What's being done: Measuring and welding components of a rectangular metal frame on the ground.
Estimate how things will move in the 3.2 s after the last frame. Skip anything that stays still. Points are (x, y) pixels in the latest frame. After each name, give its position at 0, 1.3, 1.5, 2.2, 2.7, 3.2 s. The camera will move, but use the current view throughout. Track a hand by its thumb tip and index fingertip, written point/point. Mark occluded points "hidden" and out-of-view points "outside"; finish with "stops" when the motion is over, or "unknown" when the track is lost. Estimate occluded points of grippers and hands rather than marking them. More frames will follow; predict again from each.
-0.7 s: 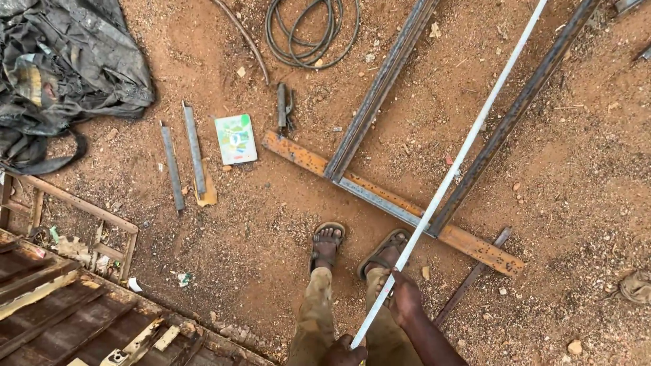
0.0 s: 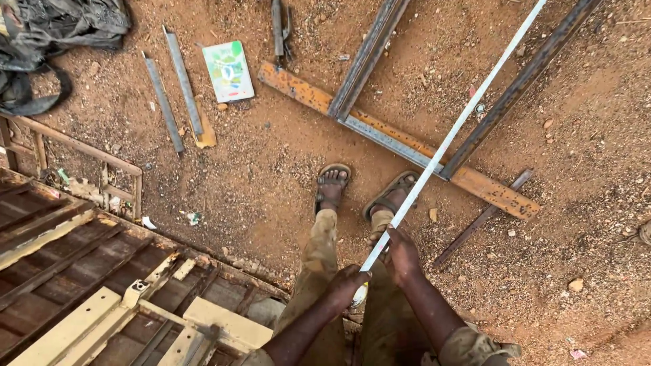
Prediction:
tape measure with yellow strap: (360, 291) (344, 279) (341, 266) (235, 158) (230, 127) (228, 112)
left hand: (368, 276)/(367, 279) (355, 267)/(346, 266) (345, 260)/(335, 251) (245, 144)/(249, 143) (237, 100)/(226, 102) (227, 86)/(226, 88)
right hand: (391, 225)/(381, 229) (385, 201)/(373, 206) (350, 241)/(343, 248) (504, 23)/(494, 35) outside (321, 49)/(323, 56)

